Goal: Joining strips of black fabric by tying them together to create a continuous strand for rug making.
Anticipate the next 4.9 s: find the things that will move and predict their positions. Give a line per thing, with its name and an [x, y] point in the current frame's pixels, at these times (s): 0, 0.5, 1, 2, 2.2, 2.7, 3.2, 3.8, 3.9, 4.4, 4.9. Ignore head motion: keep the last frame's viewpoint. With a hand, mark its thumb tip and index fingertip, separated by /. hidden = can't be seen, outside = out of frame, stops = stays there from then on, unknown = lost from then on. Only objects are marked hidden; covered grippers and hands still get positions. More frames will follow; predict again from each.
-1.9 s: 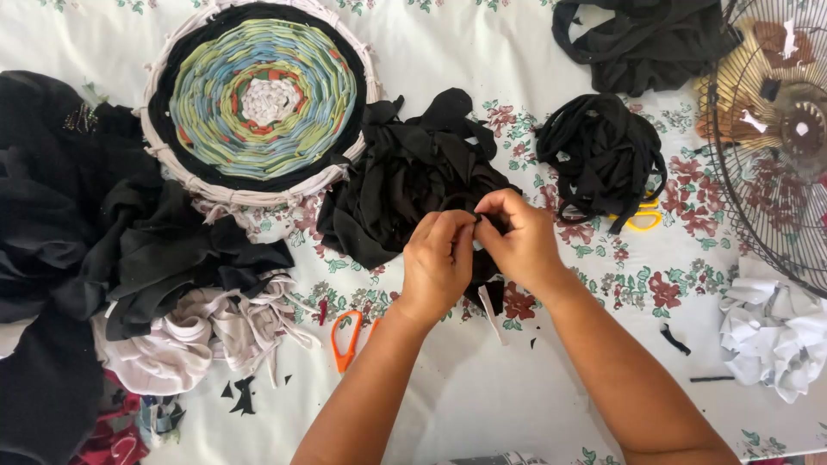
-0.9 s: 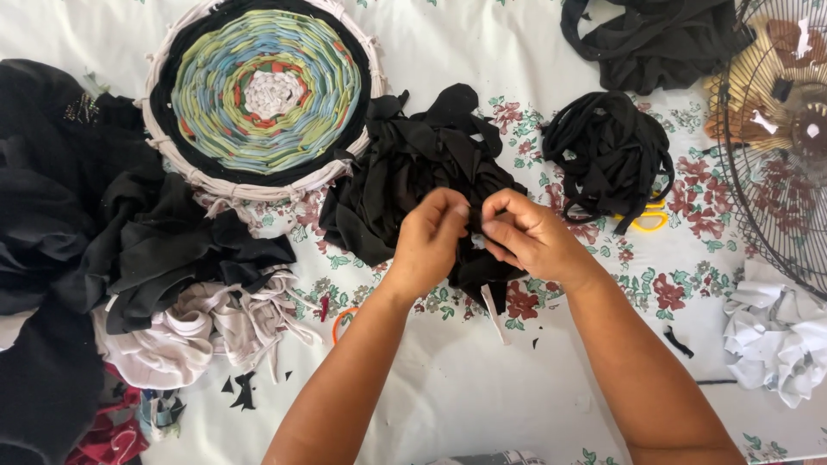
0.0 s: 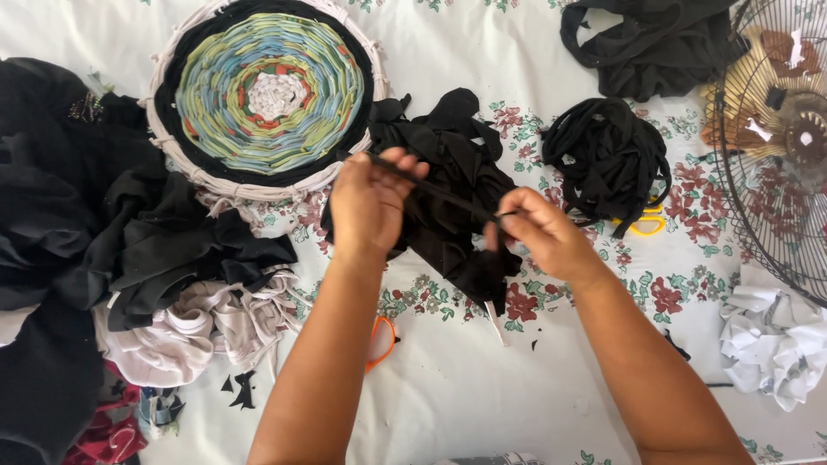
black fabric strip: [439, 191] [511, 213] [458, 175] [480, 222] [489, 213] [482, 213] [481, 215] [474, 214] [472, 212] [480, 220] [472, 221]
left hand: [361, 154]/[370, 156] [502, 217]/[501, 206] [364, 151]/[360, 155] [481, 234]/[497, 195] [485, 228]/[479, 216] [468, 217]/[471, 217] [466, 215]/[468, 212] [468, 218]/[464, 209] [465, 217]/[462, 208] [466, 217]/[473, 223] [455, 219]/[459, 223]
right hand: [506, 220]/[502, 220] [520, 210]/[517, 211] [555, 202]/[550, 201] [489, 225]/[485, 216] [499, 211]/[499, 205] [490, 235]/[495, 204] [484, 227]/[495, 205] [477, 217]/[485, 212] [472, 220]/[484, 211] [496, 212]/[498, 216] [485, 217]/[493, 218]

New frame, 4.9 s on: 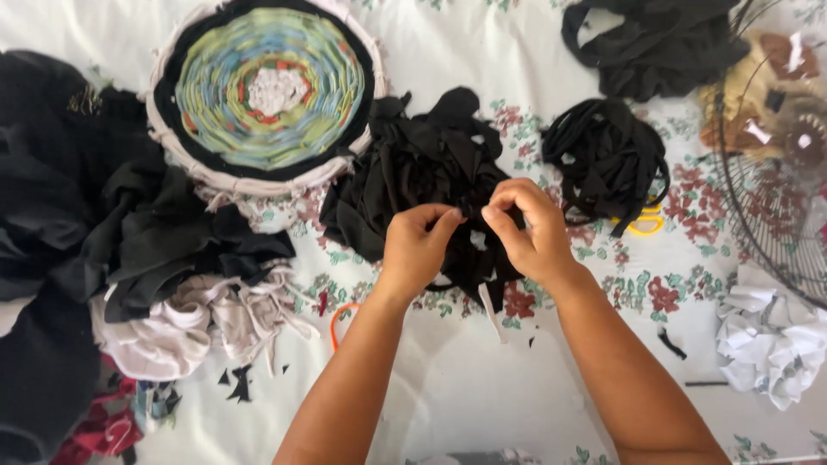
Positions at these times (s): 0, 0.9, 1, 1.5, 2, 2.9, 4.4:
black fabric strip: [473, 214] [468, 228] [473, 227] [467, 240] [469, 241] [466, 245] [461, 254]
left hand: [456, 213]/[460, 217] [456, 233]/[467, 230] [445, 230]/[457, 225] [456, 245]/[453, 233] [461, 254]/[462, 250] [457, 256]/[458, 252] [455, 254]/[452, 252]
right hand: [487, 211]/[495, 212] [497, 218]/[498, 208] [501, 219]/[504, 214] [475, 250]/[480, 233] [475, 245]/[481, 239] [474, 250]/[471, 237] [473, 255]/[472, 253]

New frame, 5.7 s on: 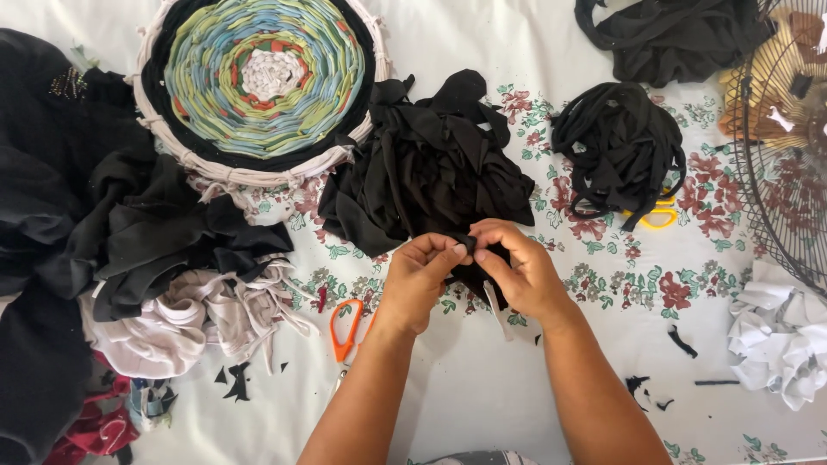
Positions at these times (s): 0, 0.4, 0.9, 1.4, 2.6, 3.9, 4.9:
black fabric strip: [468, 243] [464, 245] [467, 238] [464, 238] [474, 256] [471, 219] [481, 222]
left hand: [459, 248]/[457, 252] [460, 247]/[461, 250] [460, 251]/[459, 250] [458, 245]/[454, 236] [470, 271]/[465, 265] [476, 231]/[459, 210] [472, 232]/[479, 225]
right hand: [480, 255]/[477, 247] [471, 240]/[476, 239] [486, 227]/[479, 233] [473, 239]/[477, 227] [467, 220]/[455, 225] [478, 208]/[485, 209] [499, 206]/[490, 214]

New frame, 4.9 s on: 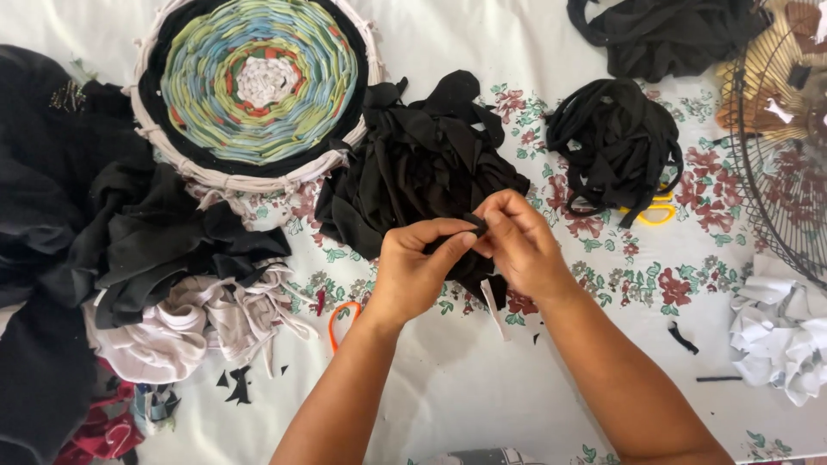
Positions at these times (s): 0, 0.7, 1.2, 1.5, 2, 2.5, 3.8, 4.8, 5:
black fabric strip: [477, 226] [470, 207] [479, 197] [479, 197] [457, 161] [474, 154] [472, 160] [497, 193] [502, 191]
left hand: [468, 236]/[475, 229] [461, 235]/[455, 242] [468, 224]/[457, 236] [475, 228]/[463, 244] [443, 188]/[416, 149] [416, 153]/[408, 152] [461, 190]/[432, 130] [447, 198]/[446, 258] [449, 199]/[440, 255]
right hand: [495, 210]/[486, 218] [480, 162]/[463, 178] [488, 134]/[476, 151] [485, 122]/[479, 132] [469, 121]/[461, 94] [521, 95]/[514, 97] [473, 127]/[458, 107] [529, 113]/[527, 109] [547, 109]/[542, 100]

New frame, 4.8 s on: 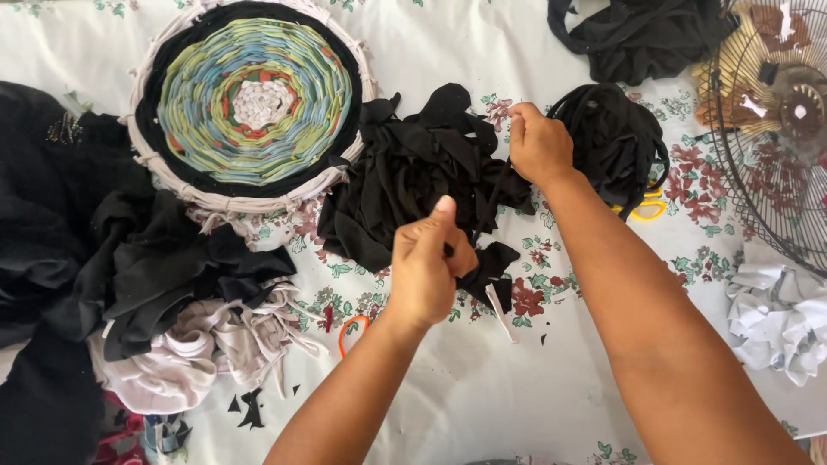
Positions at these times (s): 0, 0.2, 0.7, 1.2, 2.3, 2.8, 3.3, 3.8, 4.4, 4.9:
black fabric strip: [488, 194] [493, 192] [492, 210] [468, 165] [486, 200] [488, 193] [466, 158] [473, 164] [485, 183] [475, 176]
left hand: [442, 202]/[444, 260] [443, 202]/[438, 257] [432, 227]/[429, 279] [496, 176]/[453, 129] [400, 204]/[397, 260] [397, 202]/[395, 239] [468, 164]/[468, 174] [406, 168]/[402, 207] [435, 215]/[416, 259] [411, 206]/[394, 247]
right hand: [514, 116]/[512, 112] [531, 111]/[525, 103] [535, 107]/[528, 102] [455, 125]/[432, 103] [544, 90]/[546, 108] [562, 99]/[560, 106] [441, 119]/[440, 126] [525, 104]/[525, 107] [544, 109]/[541, 103] [538, 115]/[535, 110]

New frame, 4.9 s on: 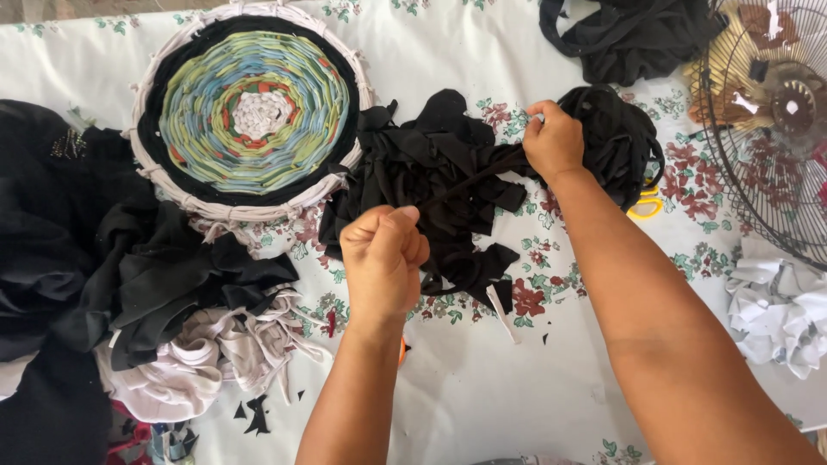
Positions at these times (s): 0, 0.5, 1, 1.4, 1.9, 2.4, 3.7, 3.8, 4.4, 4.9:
black fabric strip: [472, 181] [452, 133] [453, 157] [461, 154] [500, 181] [507, 193] [452, 237] [419, 242] [428, 225] [676, 113]
left hand: [407, 211]/[392, 251] [453, 191]/[418, 133] [429, 161]/[433, 167] [419, 162]/[423, 169] [479, 222]/[462, 247] [507, 244]/[489, 272] [416, 241]/[404, 188] [399, 244]/[397, 210] [431, 262]/[416, 199] [466, 257]/[458, 228]
right hand: [533, 119]/[530, 114] [462, 136]/[456, 117] [481, 165]/[463, 157] [508, 142]/[492, 139] [549, 94]/[546, 104] [549, 94]/[544, 106] [541, 83]/[540, 99] [509, 109]/[516, 110] [448, 228]/[441, 212] [745, 67]/[695, 76]

